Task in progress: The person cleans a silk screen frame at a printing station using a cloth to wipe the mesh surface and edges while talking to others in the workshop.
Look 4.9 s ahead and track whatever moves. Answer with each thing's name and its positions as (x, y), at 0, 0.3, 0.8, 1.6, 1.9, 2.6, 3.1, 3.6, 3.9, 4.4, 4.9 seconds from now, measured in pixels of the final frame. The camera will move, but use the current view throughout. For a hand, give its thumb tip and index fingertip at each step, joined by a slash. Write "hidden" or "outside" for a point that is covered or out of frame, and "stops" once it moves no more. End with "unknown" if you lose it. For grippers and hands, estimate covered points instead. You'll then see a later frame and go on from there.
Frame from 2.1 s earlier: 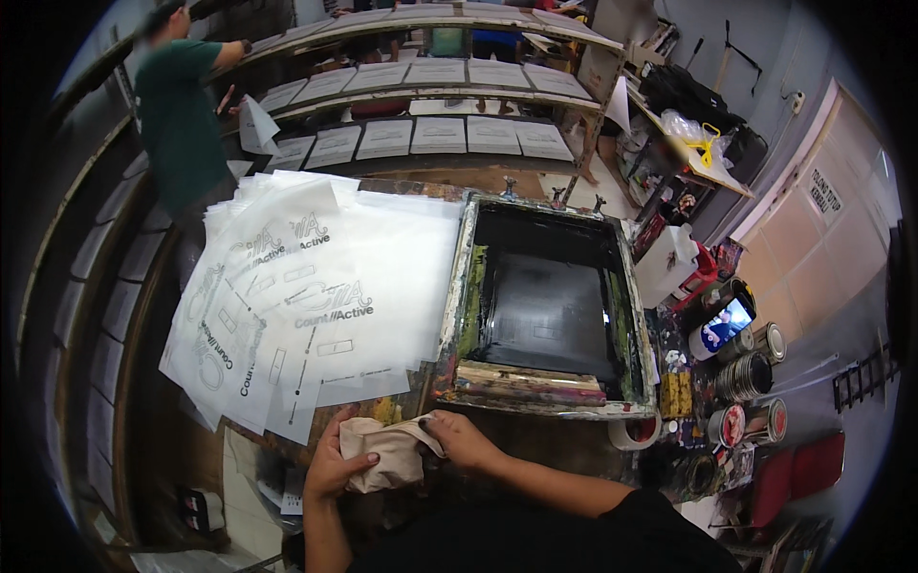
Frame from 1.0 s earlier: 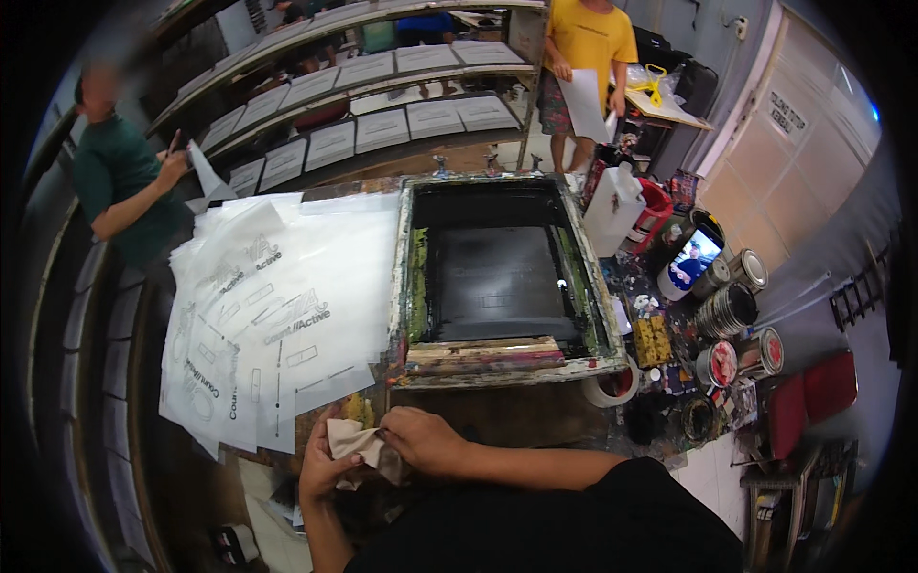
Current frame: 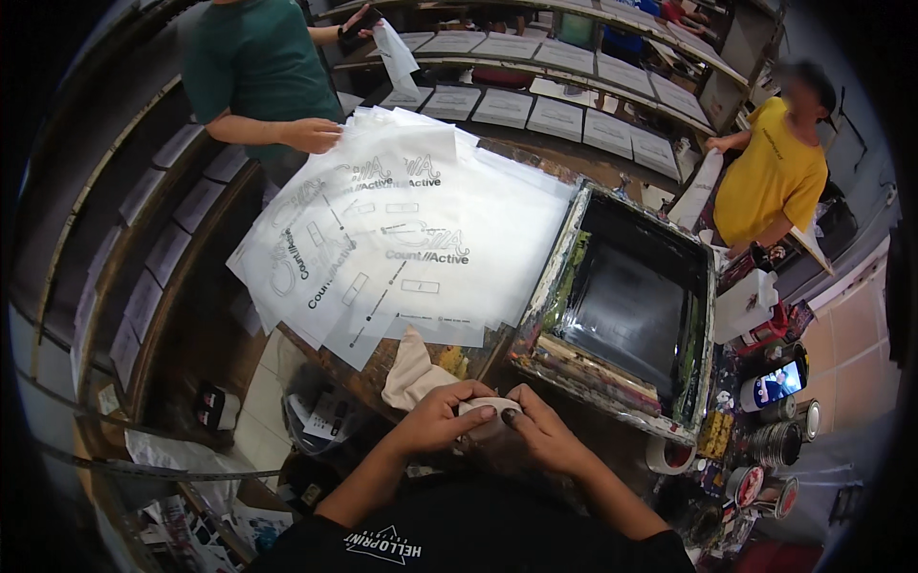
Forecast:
small beige wiping cloth: (485, 417) (490, 415) (496, 409) (505, 389) (510, 420) (538, 427) (539, 439) (555, 430) (564, 441) (785, 276) (774, 273)
left hand: (491, 412)/(495, 396) (477, 412)/(473, 405) (490, 416)/(494, 402) (478, 400)/(483, 382) (490, 414)/(496, 402) (518, 412)/(522, 396) (516, 416)/(523, 403) (527, 420)/(536, 408) (518, 425)/(526, 402) (496, 443)/(497, 426) (474, 433)/(459, 410)
right hand: (501, 418)/(505, 406) (513, 431)/(515, 414) (518, 415)/(514, 399) (497, 443)/(503, 411) (503, 442)/(509, 392) (537, 434)/(528, 413) (545, 436)/(530, 416) (555, 442)/(541, 423) (574, 455)/(562, 431) (788, 292)/(790, 276) (775, 286)/(779, 275)

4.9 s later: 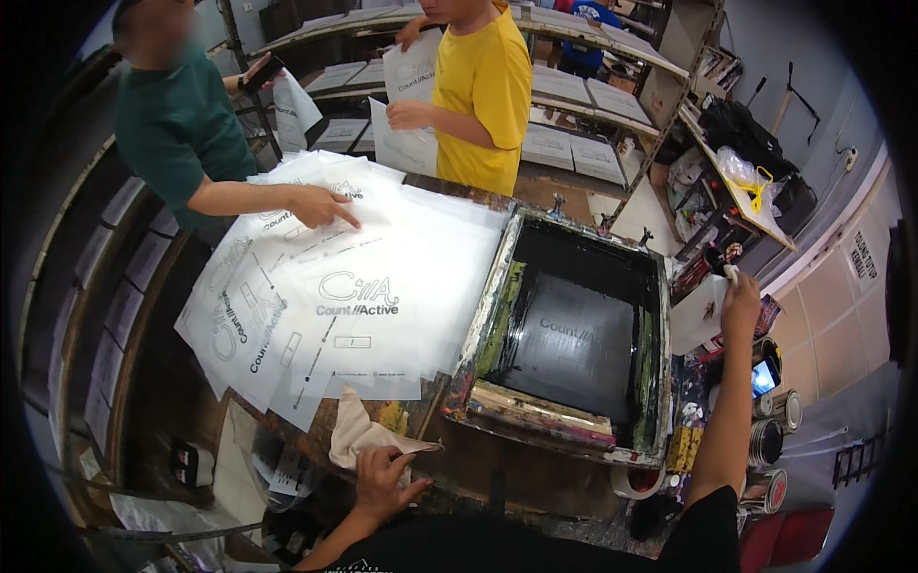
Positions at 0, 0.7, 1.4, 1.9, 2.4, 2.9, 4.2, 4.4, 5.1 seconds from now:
small beige wiping cloth: (730, 272) (731, 278) (735, 251) (766, 247) (651, 272) (663, 273) (745, 283) (729, 290) (735, 281)
white plastic solvent jug: (697, 314) (697, 314) (708, 305) (711, 215) (642, 200) (660, 203) (705, 331) (693, 328) (702, 324)
right hand: (732, 286)/(736, 274) (730, 290)/(737, 278) (720, 280)/(742, 248) (757, 234)/(749, 228) (667, 237)/(657, 229) (676, 246)/(668, 235) (726, 311)/(752, 276) (710, 315)/(737, 285) (738, 285)/(740, 277)

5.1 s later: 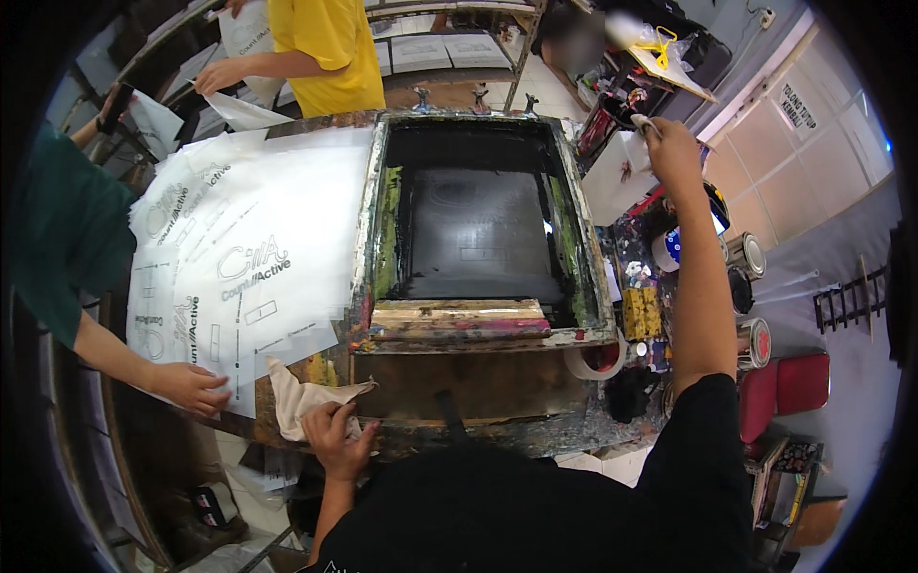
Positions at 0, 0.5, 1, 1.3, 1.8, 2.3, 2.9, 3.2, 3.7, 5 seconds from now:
small beige wiping cloth: (644, 125) (545, 262) (428, 288) (426, 296) (526, 297) (504, 293) (412, 295) (547, 297) (671, 161) (673, 126)
left hand: (376, 423)/(349, 408) (412, 416)/(388, 390) (449, 355)/(440, 330) (455, 364)/(438, 332) (459, 355)/(442, 334) (457, 356)/(440, 332) (460, 356)/(439, 328) (458, 358)/(438, 329) (458, 356)/(438, 326) (438, 354)/(443, 326)
right hand: (649, 128)/(649, 120) (574, 270)/(550, 250) (454, 291)/(429, 286) (453, 296)/(438, 298) (548, 297)/(532, 298) (531, 293)/(512, 292) (441, 293)/(426, 298) (564, 300)/(550, 301) (680, 145)/(662, 142) (670, 127)/(672, 112)

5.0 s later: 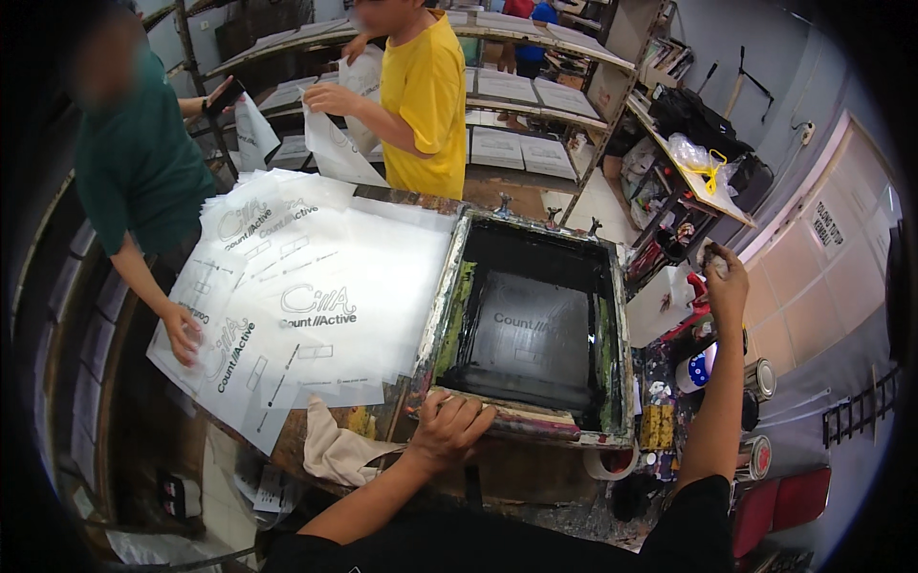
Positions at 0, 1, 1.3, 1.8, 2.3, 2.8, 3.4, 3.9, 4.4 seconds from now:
small beige wiping cloth: (713, 261) (691, 246) (688, 262) (688, 266) (692, 262) (685, 264) (727, 204) (595, 256) (557, 258)
white plastic solvent jug: (660, 304) (660, 304) (660, 304) (660, 304) (660, 304) (651, 306) (677, 258) (591, 191) (561, 189)
left hand: (477, 433)/(490, 410) (485, 441)/(481, 411) (491, 440)/(485, 410) (474, 433)/(490, 409) (478, 434)/(493, 409) (476, 436)/(491, 410) (479, 436)/(490, 407) (496, 439)/(492, 406) (482, 439)/(484, 409)
right hand: (710, 262)/(714, 248) (698, 269)/(695, 249) (691, 274)/(690, 255) (689, 277)/(691, 260) (692, 265)/(698, 258) (667, 285)/(692, 258) (698, 233)/(717, 194) (622, 228)/(612, 221) (588, 232)/(577, 222)

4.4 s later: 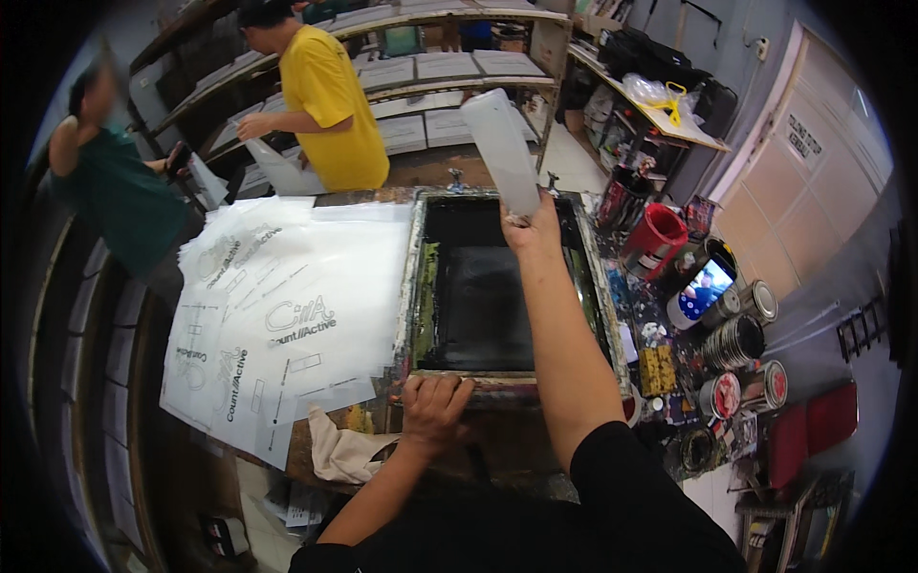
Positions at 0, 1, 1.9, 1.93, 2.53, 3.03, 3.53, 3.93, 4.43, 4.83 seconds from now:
small beige wiping cloth: (518, 221) (703, 147) (565, 250) (547, 279) (478, 362) (505, 358) (569, 363) (442, 357) (585, 365) (585, 449)
white plastic solvent jug: (502, 152) (652, 186) (618, 233) stops
right hand: (543, 188)/(530, 180) (672, 174)/(705, 139) (603, 255)/(589, 242) (580, 286)/(563, 274) (505, 362)/(487, 361) (533, 357)/(514, 357) (595, 362)/(573, 362) (464, 352)/(449, 353) (609, 363)/(589, 362) (602, 459)/(582, 445)

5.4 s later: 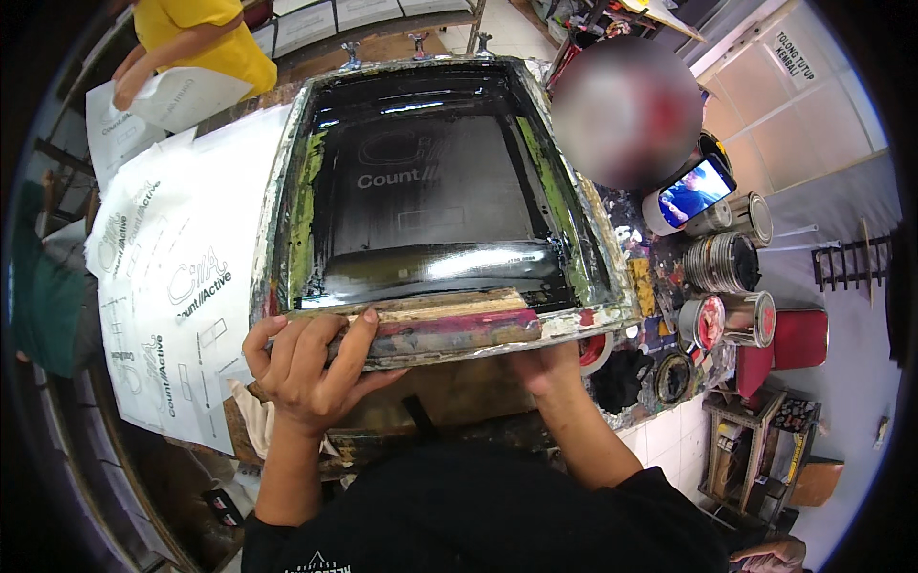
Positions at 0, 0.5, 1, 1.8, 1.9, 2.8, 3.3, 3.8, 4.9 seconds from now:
ink-stained silk screen frame: (426, 199) (421, 201) (400, 206) (366, 221) (363, 224) (356, 225) (351, 232) hidden (421, 214)
left hand: (401, 361)/(367, 316) (403, 361)/(364, 320) (377, 345)/(382, 322) (395, 344)/(386, 306) (381, 337)/(385, 307) (375, 337)/(387, 312) (377, 340)/(379, 318) unknown
right hand: (549, 296)/(519, 286) (532, 301)/(506, 292) (396, 314)/(376, 301) (435, 295)/(396, 288) (427, 297)/(390, 290) (427, 290)/(386, 282) (571, 291)/(536, 280) (451, 284)/(413, 274) (645, 303)/(623, 303)

